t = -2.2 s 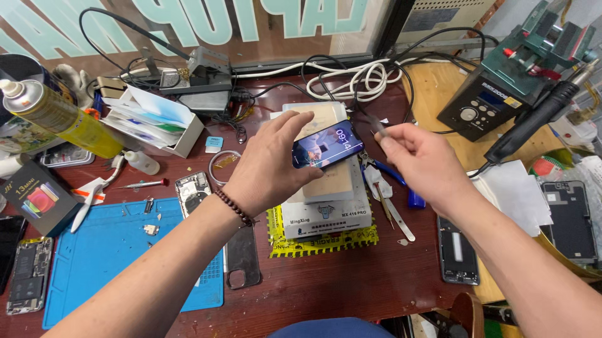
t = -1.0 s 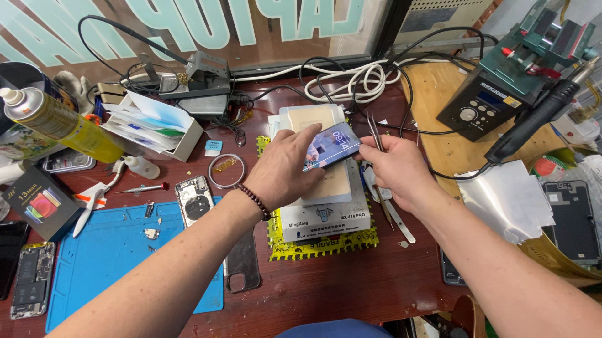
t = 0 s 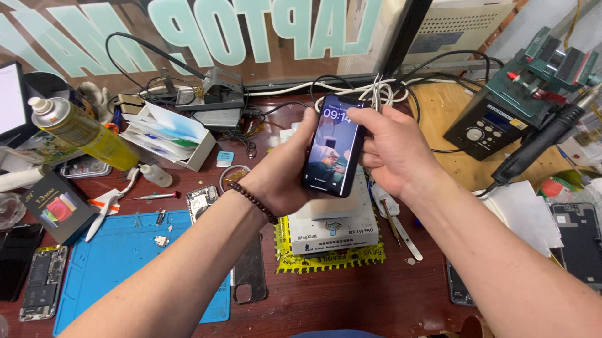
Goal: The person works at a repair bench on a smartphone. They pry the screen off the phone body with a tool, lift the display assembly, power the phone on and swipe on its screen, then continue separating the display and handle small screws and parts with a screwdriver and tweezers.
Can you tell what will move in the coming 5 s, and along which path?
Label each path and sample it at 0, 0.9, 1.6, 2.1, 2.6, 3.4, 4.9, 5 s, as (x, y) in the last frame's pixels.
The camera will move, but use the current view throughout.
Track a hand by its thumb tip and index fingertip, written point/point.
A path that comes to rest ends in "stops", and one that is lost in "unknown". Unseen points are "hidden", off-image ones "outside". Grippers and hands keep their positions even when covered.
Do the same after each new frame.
black smartphone: (334, 146) (335, 137) (328, 137) (328, 138) (329, 138) (334, 144) (326, 155) (326, 155)
metal tweezers: (377, 97) (380, 118) (368, 122) (367, 123) (368, 124) (328, 118) (372, 135) (373, 138)
left hand: (318, 111)/(350, 132) (309, 110)/(354, 114) (303, 112)/(346, 116) (303, 113)/(345, 115) (304, 114)/(346, 116) (308, 115)/(352, 120) (313, 122)/(310, 126) (309, 150)/(309, 119)
right hand: (353, 111)/(357, 113) (366, 134)/(354, 115) (353, 136)/(345, 117) (351, 137)/(346, 117) (351, 139)/(346, 117) (333, 123)/(319, 104) (363, 143)/(356, 147) (365, 150)/(360, 149)

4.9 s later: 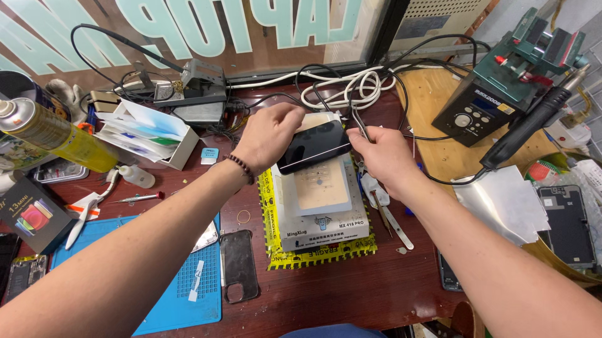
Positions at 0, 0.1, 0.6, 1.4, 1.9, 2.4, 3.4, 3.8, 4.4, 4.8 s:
metal tweezers: (360, 125) (362, 129) (366, 125) (366, 125) (359, 142) (354, 144) (359, 137) (348, 133) stops
left hand: (299, 114)/(297, 118) (296, 144)/(295, 111) (303, 172)/(298, 115) (297, 112)/(296, 117) (289, 102)/(292, 119) stops
right hand: (351, 134)/(344, 138) (354, 141)/(349, 140) (357, 139)/(350, 136) (366, 141)/(368, 133) (354, 147)/(350, 138) (353, 149)/(348, 141) (355, 141)/(355, 127) (357, 135)/(353, 131) (354, 136)/(351, 132) (354, 140)/(352, 136)

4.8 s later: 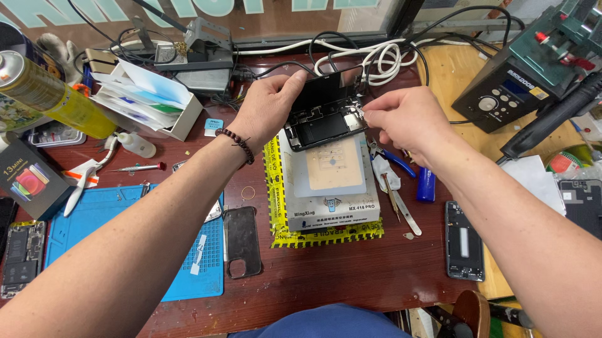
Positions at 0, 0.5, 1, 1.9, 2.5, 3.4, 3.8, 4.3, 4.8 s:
metal tweezers: (360, 112) (364, 110) (364, 107) (357, 106) (351, 106) (385, 132) (417, 82) (340, 109) (336, 112)
left hand: (304, 74)/(302, 99) (304, 81)/(302, 104) (305, 87)/(306, 95) (303, 95)/(300, 96) (303, 91)/(297, 94) (289, 79)/(285, 106) (286, 78)/(281, 110) (292, 77)/(295, 105) (295, 77)/(304, 101)
right hand: (367, 119)/(365, 115) (372, 113)/(364, 108) (373, 108)/(365, 106) (366, 109)/(359, 106) (360, 105)/(350, 104) (391, 133)/(393, 127) (417, 96)/(417, 89) (349, 110)/(348, 106) (345, 112)/(343, 108)

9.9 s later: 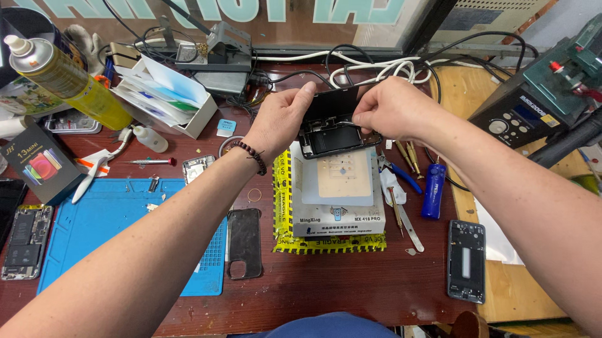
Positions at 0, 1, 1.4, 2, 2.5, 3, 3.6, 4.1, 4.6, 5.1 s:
metal tweezers: (348, 124) (428, 187) (404, 206) stops
left hand: (311, 86)/(314, 112) (307, 83)/(304, 114) (300, 80)/(302, 110) (303, 81)/(309, 112) (307, 80)/(314, 115) stops
right hand: (358, 121)/(357, 124) (418, 167)/(417, 168) (393, 131)/(395, 125) (339, 118)/(340, 121) (342, 119)/(340, 121) (340, 121)/(341, 120) (342, 119)/(339, 121) (339, 118)/(343, 121) (340, 125)/(341, 123) (341, 130)/(342, 125)

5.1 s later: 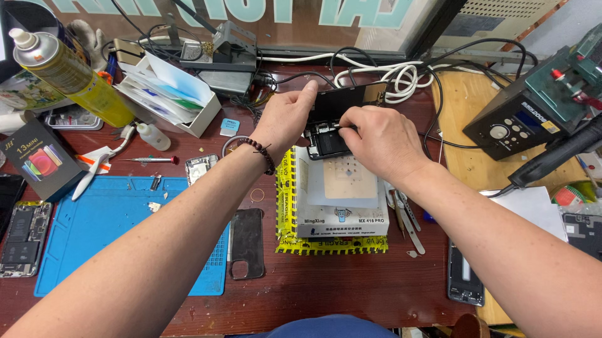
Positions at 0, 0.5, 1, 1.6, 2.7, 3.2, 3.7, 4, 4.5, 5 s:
black smartphone: (333, 129) (334, 129) (335, 130) (331, 145) (328, 144) (353, 128) (348, 129) (346, 128) (348, 129) (351, 130)
left hand: (313, 82)/(323, 112) (315, 82)/(324, 110) (326, 83)/(334, 113) (332, 83)/(337, 117) (328, 82)/(336, 112) (325, 85)/(331, 112) (318, 85)/(326, 104) (318, 101)/(322, 101) (322, 106)/(326, 100) (326, 106)/(329, 99)
right hand: (345, 132)/(346, 127) (342, 119)/(347, 122) (350, 132)/(357, 125) (345, 132)/(350, 125) (342, 128)/(343, 122) (401, 104)/(404, 108) (396, 113)/(395, 110) (383, 117)/(379, 117) (379, 123)/(377, 121) (379, 122)/(377, 109)

